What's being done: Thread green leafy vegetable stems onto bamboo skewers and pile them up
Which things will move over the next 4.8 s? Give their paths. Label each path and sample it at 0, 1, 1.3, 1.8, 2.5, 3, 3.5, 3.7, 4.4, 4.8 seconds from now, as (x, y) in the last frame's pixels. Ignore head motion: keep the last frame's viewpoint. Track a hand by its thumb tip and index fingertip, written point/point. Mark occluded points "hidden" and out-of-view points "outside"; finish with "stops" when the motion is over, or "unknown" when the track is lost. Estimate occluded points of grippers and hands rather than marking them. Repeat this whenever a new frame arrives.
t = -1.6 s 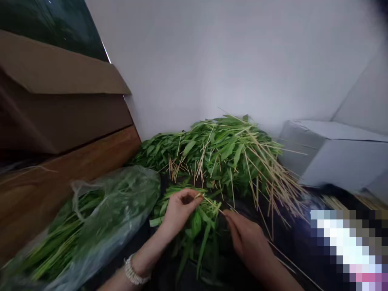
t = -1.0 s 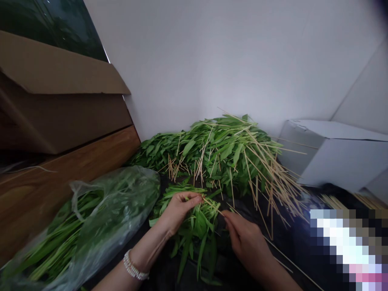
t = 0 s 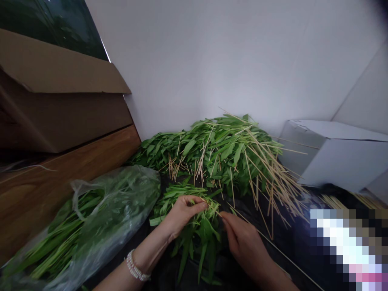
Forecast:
bamboo skewer with leafy greens: (213, 210) (214, 207) (214, 207) (213, 207) (213, 207) (213, 208) (213, 209) (213, 209) (237, 199) (240, 200)
leafy green stem: (202, 213) (197, 205) (197, 205) (198, 205) (199, 205) (199, 206) (200, 208) (200, 208) hidden hidden
left hand: (209, 205)/(208, 206) (203, 196)/(202, 195) (202, 196)/(203, 193) (204, 197)/(204, 195) (203, 197)/(203, 194) (203, 199)/(202, 185) (205, 198)/(205, 198) (206, 200)/(205, 199) (203, 196)/(206, 196) (203, 210)/(205, 211)
right hand: (227, 223)/(216, 216) (231, 219)/(221, 214) (231, 220)/(221, 214) (230, 220)/(220, 215) (229, 221)/(220, 217) (227, 221)/(217, 217) (226, 222)/(216, 216) (226, 221)/(215, 217) (250, 208)/(245, 213) (250, 208)/(247, 219)

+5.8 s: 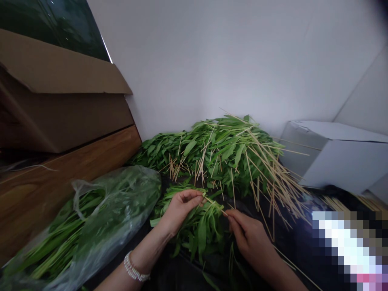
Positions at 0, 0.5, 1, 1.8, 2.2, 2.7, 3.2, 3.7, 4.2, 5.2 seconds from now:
bamboo skewer with leafy greens: (216, 208) (215, 209) (214, 210) (214, 211) (211, 205) (256, 189) (248, 193) (232, 197) (210, 204) (211, 206)
leafy green stem: (199, 201) (200, 203) (202, 210) (203, 212) (197, 203) hidden hidden hidden hidden hidden
leafy green stem: hidden hidden hidden hidden hidden hidden hidden (189, 193) (195, 197) (197, 200)
left hand: (205, 197)/(204, 197) (206, 200)/(204, 199) (207, 202)/(206, 201) (209, 206)/(208, 205) (200, 194)/(202, 191) (202, 202)/(206, 201) (210, 210)/(213, 206) (195, 190)/(195, 189) (198, 192)/(198, 188) (200, 196)/(202, 193)
right hand: (231, 219)/(222, 219) (229, 220)/(220, 221) (227, 222)/(219, 223) (227, 221)/(218, 221) (233, 218)/(225, 214) (261, 209)/(258, 200) (255, 206)/(248, 205) (245, 211)/(237, 208) (233, 219)/(222, 210) (233, 222)/(221, 213)

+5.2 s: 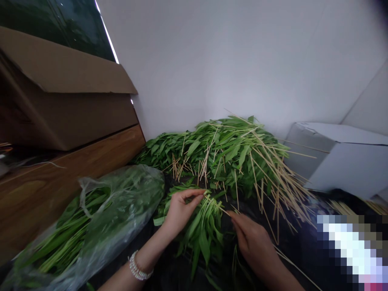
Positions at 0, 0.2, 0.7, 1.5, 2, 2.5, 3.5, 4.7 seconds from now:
bamboo skewer with leafy greens: (214, 206) (214, 206) (213, 207) (213, 207) (200, 190) (228, 158) (200, 155) (204, 140)
left hand: (204, 196)/(206, 193) (203, 195)/(205, 190) (206, 198)/(206, 200) (208, 198)/(207, 200) (196, 187)/(195, 186) (208, 203)/(204, 191) (227, 185)/(229, 190) (201, 154)/(201, 153)
right hand: (237, 224)/(224, 214) (236, 224)/(224, 214) (236, 226)/(223, 214) (235, 224)/(222, 213) (236, 220)/(227, 212) (250, 208)/(244, 202) (236, 220)/(229, 206) (249, 212)/(244, 214)

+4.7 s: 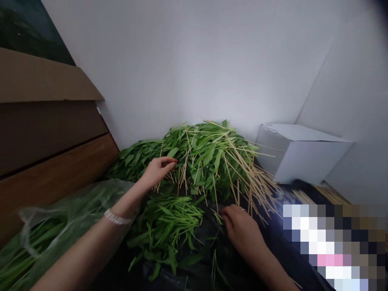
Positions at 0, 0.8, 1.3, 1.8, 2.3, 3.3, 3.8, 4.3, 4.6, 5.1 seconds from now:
bamboo skewer: hidden (219, 222) (216, 222) (214, 233) (215, 223) (206, 221) stops
leafy green stem: hidden hidden hidden (169, 200) (162, 209) (182, 221) (182, 221) (184, 221) (185, 223) (195, 228)
left hand: (177, 163)/(178, 162) (192, 222)/(196, 217) (191, 221)/(196, 217) (169, 199)/(171, 197) (162, 201)/(167, 197) (187, 212)/(188, 210) (187, 213)/(187, 210) (189, 213)/(190, 212) (191, 216)/(191, 217) (198, 222)/(200, 223)
right hand: (227, 216)/(223, 219) (224, 222)/(221, 225) (219, 227)/(212, 224) (218, 236)/(206, 234) (221, 229)/(210, 223) (216, 231)/(205, 220) stops

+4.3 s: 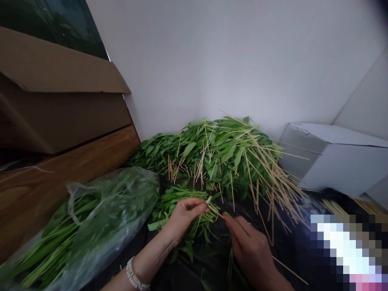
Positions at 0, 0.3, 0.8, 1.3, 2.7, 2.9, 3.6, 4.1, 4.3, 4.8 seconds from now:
bamboo skewer: (223, 217) (224, 218) (224, 217) (247, 212) (224, 216) (224, 215) (223, 217) (225, 216) stops
leafy green stem: (202, 212) (204, 213) (214, 219) (258, 229) (212, 223) (212, 221) (212, 222) (217, 224) stops
leafy green stem: hidden hidden hidden (205, 212) (202, 212) (202, 213) (203, 213) (206, 222) (204, 217) (204, 213)
left hand: (209, 205)/(208, 204) (211, 208)/(209, 209) (217, 215)/(218, 216) (210, 218)/(218, 215) (209, 205)/(207, 201) (208, 205)/(207, 201) (209, 207)/(208, 201) (216, 216)/(215, 214) (211, 207)/(210, 209) (211, 208)/(210, 205)
right hand: (234, 229)/(222, 215) (234, 229)/(222, 217) (235, 227)/(224, 217) (248, 217)/(241, 214) (233, 226)/(223, 217) stops

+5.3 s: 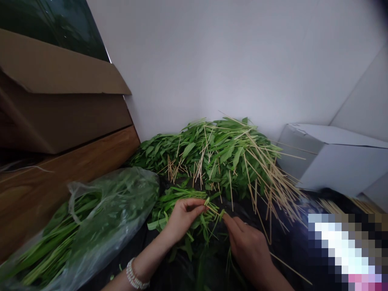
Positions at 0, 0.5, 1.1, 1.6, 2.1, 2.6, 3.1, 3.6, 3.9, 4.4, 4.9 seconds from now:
bamboo skewer: (223, 217) (222, 219) (221, 221) (221, 219) (242, 209) (231, 212) (224, 214) (222, 217) (220, 217) (219, 218) (219, 221)
leafy green stem: (215, 226) (215, 226) (213, 228) (213, 226) (242, 219) (225, 220) (218, 222) hidden hidden hidden hidden
leafy green stem: (202, 214) (203, 215) (203, 218) (209, 221) (237, 216) (219, 217) (213, 218) hidden hidden hidden hidden
leafy green stem: hidden hidden hidden hidden hidden hidden (195, 206) (197, 210) (198, 211) (198, 215) (201, 220)
left hand: (209, 209)/(209, 206) (208, 208)/(205, 206) (209, 211)/(207, 210) (212, 213)/(212, 212) (198, 208)/(205, 210) (194, 199)/(198, 196) (200, 199)/(200, 194) (207, 207)/(204, 202) (207, 208)/(205, 205) (207, 208)/(206, 210) (207, 211)/(206, 211)
right hand: (233, 226)/(222, 217) (231, 227)/(220, 219) (228, 229)/(218, 221) (228, 227)/(218, 220) (244, 217)/(237, 215) (237, 223)/(228, 218) (232, 226)/(222, 216) (231, 228)/(220, 216) (230, 228)/(219, 216) (228, 229)/(217, 219) (227, 231)/(215, 220)

